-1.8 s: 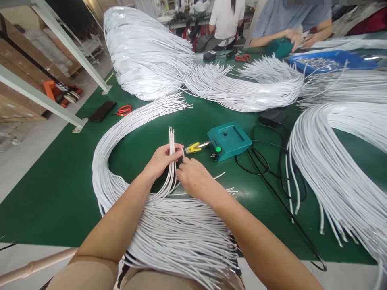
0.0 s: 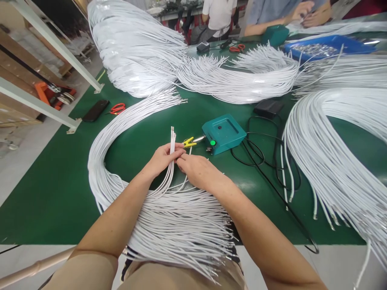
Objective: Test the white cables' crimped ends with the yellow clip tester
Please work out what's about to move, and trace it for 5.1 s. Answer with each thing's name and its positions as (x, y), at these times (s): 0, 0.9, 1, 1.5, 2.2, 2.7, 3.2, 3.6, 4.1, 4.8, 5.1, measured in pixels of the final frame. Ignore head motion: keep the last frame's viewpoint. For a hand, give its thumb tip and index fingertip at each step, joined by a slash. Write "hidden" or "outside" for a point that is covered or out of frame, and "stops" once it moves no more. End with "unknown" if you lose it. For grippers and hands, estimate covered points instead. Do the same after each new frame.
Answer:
small bunch of white cables: (172, 155) (171, 152) (169, 151) (172, 152) (171, 151) (169, 152) (170, 154) (172, 154) (165, 150) (172, 152) (170, 151)
left hand: (183, 151)/(184, 147) (184, 154)/(178, 149) (184, 152)/(176, 149) (186, 154)/(177, 152) (182, 150)/(182, 142) (178, 148)/(177, 141) (181, 150)/(178, 143) (183, 151)/(179, 145) (176, 146)/(174, 140) (185, 154)/(179, 153) (183, 152)/(176, 150)
right hand: (185, 167)/(180, 167) (180, 145)/(183, 148) (181, 145)/(183, 148) (181, 140)/(183, 150) (183, 145)/(183, 149) (193, 141)/(191, 140) (196, 140)/(192, 142) (202, 129)/(206, 116) (174, 178)/(175, 184) (183, 144)/(185, 148) (182, 144)/(188, 149)

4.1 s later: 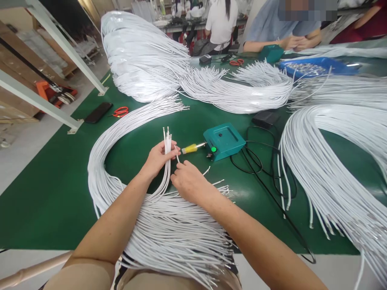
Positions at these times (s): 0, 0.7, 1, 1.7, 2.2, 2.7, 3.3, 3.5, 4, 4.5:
left hand: (179, 151)/(176, 145) (187, 159)/(181, 158) (185, 157)/(178, 155) (186, 159)/(180, 157) (185, 157)/(184, 147) (184, 155)/(185, 148) (183, 155)/(180, 149) stops
right hand: (175, 182)/(175, 188) (186, 150)/(187, 153) (186, 149)/(190, 155) (189, 144)/(187, 153) (188, 147)/(186, 152) (187, 152)/(186, 156) (197, 147)/(193, 148) (185, 142)/(185, 146) (182, 146)/(183, 149) (197, 147)/(193, 146)

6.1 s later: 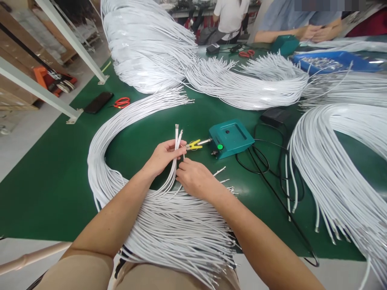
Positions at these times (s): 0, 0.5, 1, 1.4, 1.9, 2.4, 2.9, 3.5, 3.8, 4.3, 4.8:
left hand: (186, 150)/(186, 145) (194, 160)/(192, 154) (193, 157)/(184, 153) (196, 160)/(188, 157) (192, 155)/(185, 154) (191, 154)/(192, 144) (188, 152)/(185, 142) (187, 153)/(185, 145) (188, 153)/(185, 145) (185, 148)/(184, 146) (189, 152)/(188, 149)
right hand: (177, 177)/(181, 181) (194, 146)/(195, 147) (193, 147)/(197, 154) (194, 144)/(196, 155) (196, 144)/(193, 151) (193, 148)/(191, 151) (201, 142)/(197, 141) (200, 144)/(197, 144) (209, 133)/(211, 120) (178, 172)/(179, 174) (183, 179)/(181, 180)

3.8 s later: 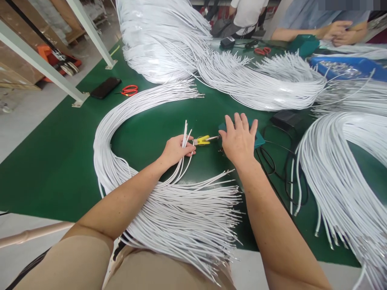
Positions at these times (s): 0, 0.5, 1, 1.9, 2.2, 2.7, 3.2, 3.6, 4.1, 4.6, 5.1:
small bunch of white cables: (183, 148) (182, 146) (186, 148) (206, 157) (208, 159) (206, 160) (197, 153) (191, 150) (193, 154) (189, 149) (182, 147)
left hand: (195, 148)/(193, 140) (194, 143)/(192, 141) (198, 147)/(196, 144) (215, 168)/(213, 165) (215, 170)/(214, 167) (215, 168)/(209, 166) (206, 156)/(202, 152) (205, 152)/(192, 151) (206, 157)/(194, 156) (203, 152)/(200, 142) (198, 149)/(198, 138)
right hand: (220, 130)/(222, 117) (186, 167)/(186, 168) (189, 173)/(187, 174) (196, 184)/(191, 187) (195, 184)/(190, 186) (195, 187)/(190, 187) (207, 146)/(206, 146) (210, 144)/(207, 149) (213, 139)/(208, 151) (208, 143)/(204, 147) (208, 142)/(205, 141)

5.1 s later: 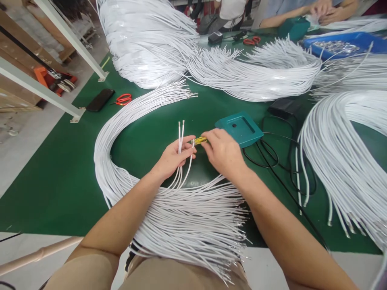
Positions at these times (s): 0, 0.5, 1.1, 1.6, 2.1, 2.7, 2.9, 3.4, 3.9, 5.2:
left hand: (195, 150)/(194, 139) (193, 149)/(190, 139) (194, 149)/(190, 140) (189, 147)/(186, 137) (191, 151)/(194, 144) (196, 154)/(190, 150) (196, 152)/(186, 150) (199, 156)/(187, 155) (197, 152)/(199, 142) (194, 148)/(189, 142)
right hand: (205, 141)/(202, 140) (207, 142)/(202, 138) (206, 139)/(202, 138) (212, 133)/(208, 124) (191, 158)/(194, 166) (196, 145)/(197, 148) (197, 145)/(198, 149) (198, 142)/(201, 154) (195, 146)/(195, 147) (191, 135)/(193, 139)

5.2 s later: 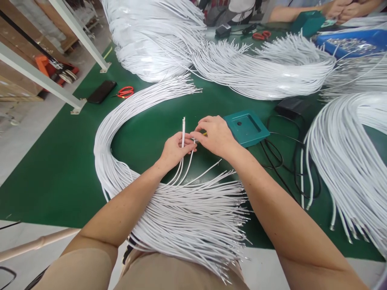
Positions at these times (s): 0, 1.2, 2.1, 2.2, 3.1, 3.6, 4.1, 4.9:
small bunch of white cables: (183, 146) (185, 149) (181, 144) (182, 145) (191, 151) (191, 152) (190, 150) (194, 150)
left hand: (198, 145)/(193, 138) (197, 146)/(192, 140) (190, 142)/(188, 137) (190, 141)/(190, 136) (207, 152)/(195, 149) (208, 153)/(196, 151) (205, 151)/(197, 145) (204, 152)/(205, 138)
right hand: (195, 132)/(197, 136) (215, 130)/(211, 124) (185, 175)/(187, 180) (185, 177)/(188, 183) (204, 140)/(205, 143) (210, 135)/(207, 145) (210, 137)/(205, 144) (206, 142)/(203, 147)

